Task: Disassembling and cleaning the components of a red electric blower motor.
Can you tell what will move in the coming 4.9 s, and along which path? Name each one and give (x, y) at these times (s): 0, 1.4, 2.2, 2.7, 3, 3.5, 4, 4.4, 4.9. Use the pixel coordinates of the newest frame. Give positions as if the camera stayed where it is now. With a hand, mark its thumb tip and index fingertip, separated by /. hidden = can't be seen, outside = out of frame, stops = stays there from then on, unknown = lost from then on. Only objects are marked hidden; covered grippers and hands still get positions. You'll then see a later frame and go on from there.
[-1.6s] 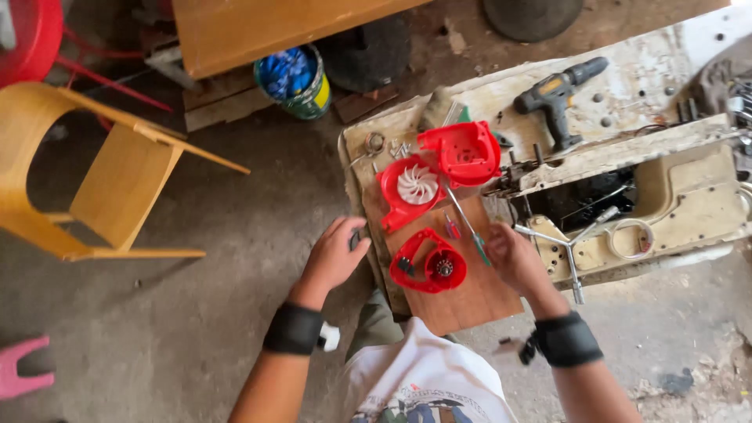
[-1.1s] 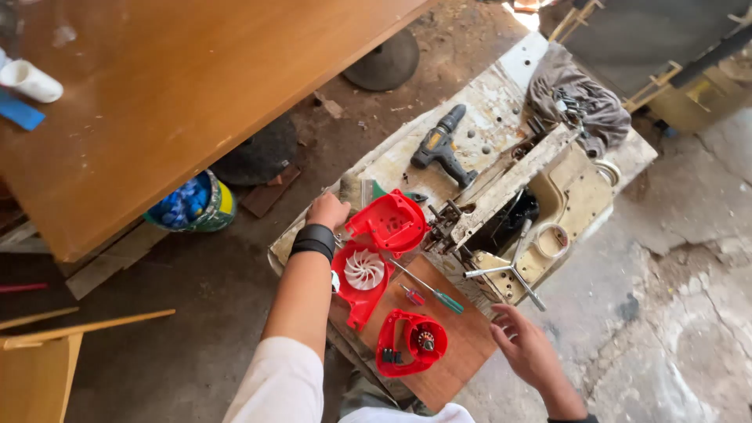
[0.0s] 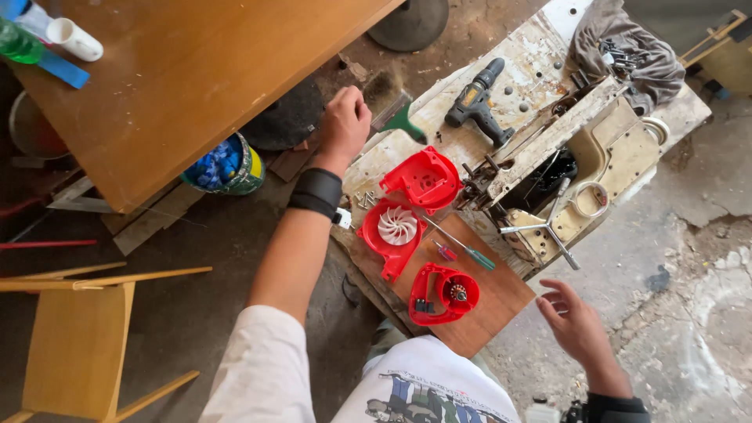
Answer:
green-handled paintbrush: (397, 116) (712, 360) (577, 373) (541, 360) (542, 357) (564, 326) (545, 323) (520, 327) (524, 345)
red motor housing with handle and rotor: (444, 295) (444, 295) (444, 295) (444, 295) (444, 295) (444, 295) (444, 295) (418, 289) (422, 299)
small black switch: (424, 307) (424, 307) (424, 307) (413, 296) (409, 291) (365, 265) (392, 253) (395, 258) (395, 258)
left hand: (362, 104)/(358, 106) (419, 253)/(416, 259) (414, 278)/(400, 254) (420, 291)/(403, 278) (410, 287)/(403, 274) (374, 265)/(364, 254) (392, 255)/(390, 248) (411, 286)/(389, 262) (403, 265)/(411, 276)
right hand: (540, 301)/(543, 283) (626, 309)/(628, 284) (551, 332)/(552, 313) (518, 315)/(515, 296) (507, 314)/(501, 296) (541, 305)/(537, 285) (548, 313)/(545, 294) (531, 314)/(531, 293) (530, 320)/(527, 299)

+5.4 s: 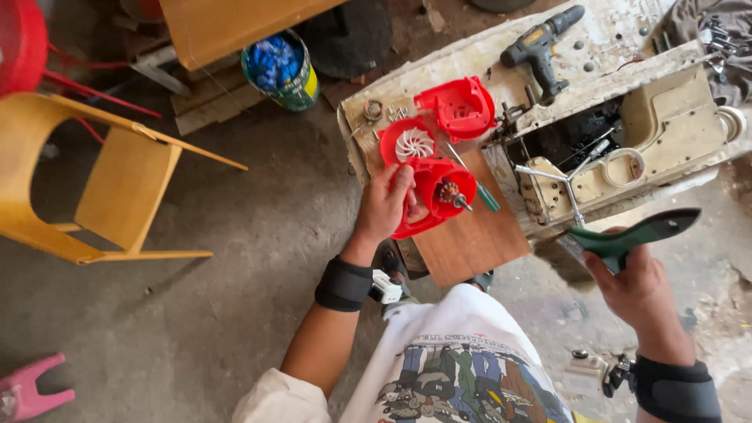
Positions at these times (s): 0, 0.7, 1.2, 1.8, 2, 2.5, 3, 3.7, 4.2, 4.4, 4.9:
green-handled paintbrush: (613, 244) (630, 264) (632, 222) (558, 223) (567, 214) (610, 218) (630, 294) (662, 270) outside outside (718, 233)
red motor housing with handle and rotor: (432, 196) (490, 185) (516, 181) (470, 183) (466, 182) (483, 196) (515, 189) (558, 167) (611, 152) (607, 172) (609, 156)
left hand: (410, 171)/(414, 190) (491, 183)/(489, 204) (533, 191)/(509, 199) (475, 182)/(468, 196) (460, 190)/(458, 207) (485, 193)/(479, 214) (519, 203)/(513, 216) (569, 198)/(556, 213) (615, 170)/(594, 198) (623, 201)/(604, 215) (647, 203)/(608, 210)
right hand: (589, 259)/(613, 236) (641, 298)/(628, 231) (594, 235)/(613, 207) (537, 226)/(546, 203) (538, 227)/(551, 208) (574, 229)/(590, 203) (602, 275)/(623, 246) (614, 262)/(641, 242) (726, 265)/(741, 239) (702, 269)/outside (643, 236)/(659, 220)

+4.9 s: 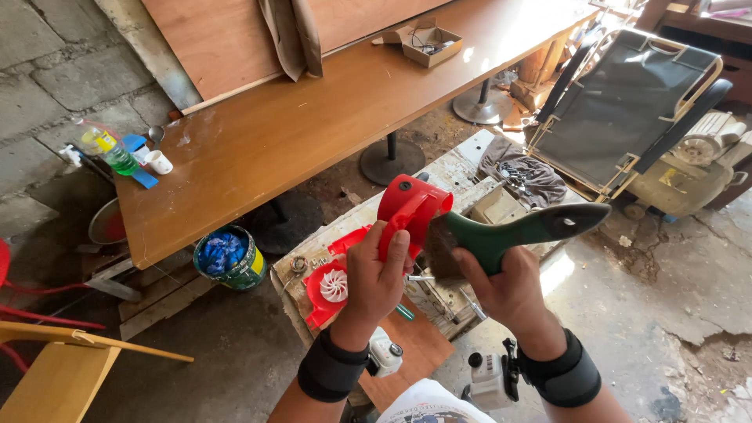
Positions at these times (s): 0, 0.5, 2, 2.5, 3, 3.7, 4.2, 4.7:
green-handled paintbrush: (496, 239) (487, 252) (528, 243) (494, 211) (490, 228) (486, 272) (542, 212) (500, 234)
red motor housing with handle and rotor: (409, 216) (380, 222) (400, 222) (391, 236) (396, 229) (411, 235) (394, 225) (400, 217)
left hand: (404, 230)/(405, 244) (356, 225)/(370, 245) (369, 217)/(382, 241) (367, 226)/(379, 250) (383, 231)/(385, 257) (392, 220)/(402, 246) (369, 214)/(381, 241) (399, 228)/(399, 249)
right hand: (457, 257)/(465, 244) (468, 277)/(471, 254) (509, 243)/(517, 217) (468, 234)/(477, 220) (460, 248)/(468, 228) (472, 254)/(461, 229) (506, 236)/(513, 219) (467, 240)/(478, 221)

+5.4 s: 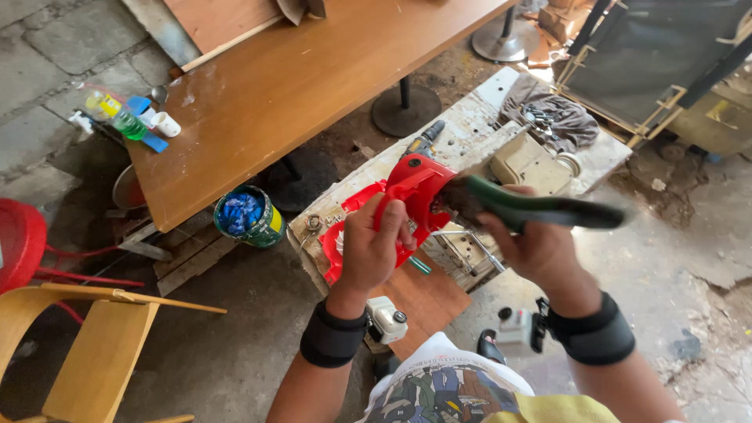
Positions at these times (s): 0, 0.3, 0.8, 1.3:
green-handled paintbrush: (517, 208) (518, 189) (495, 247) (492, 260)
left hand: (390, 200)/(398, 225) (392, 207)/(399, 223) (369, 192)/(388, 214) (389, 211)/(396, 230)
right hand: (492, 215)/(503, 194) (481, 220)/(485, 200) (474, 245)/(482, 222) (471, 255)/(471, 232)

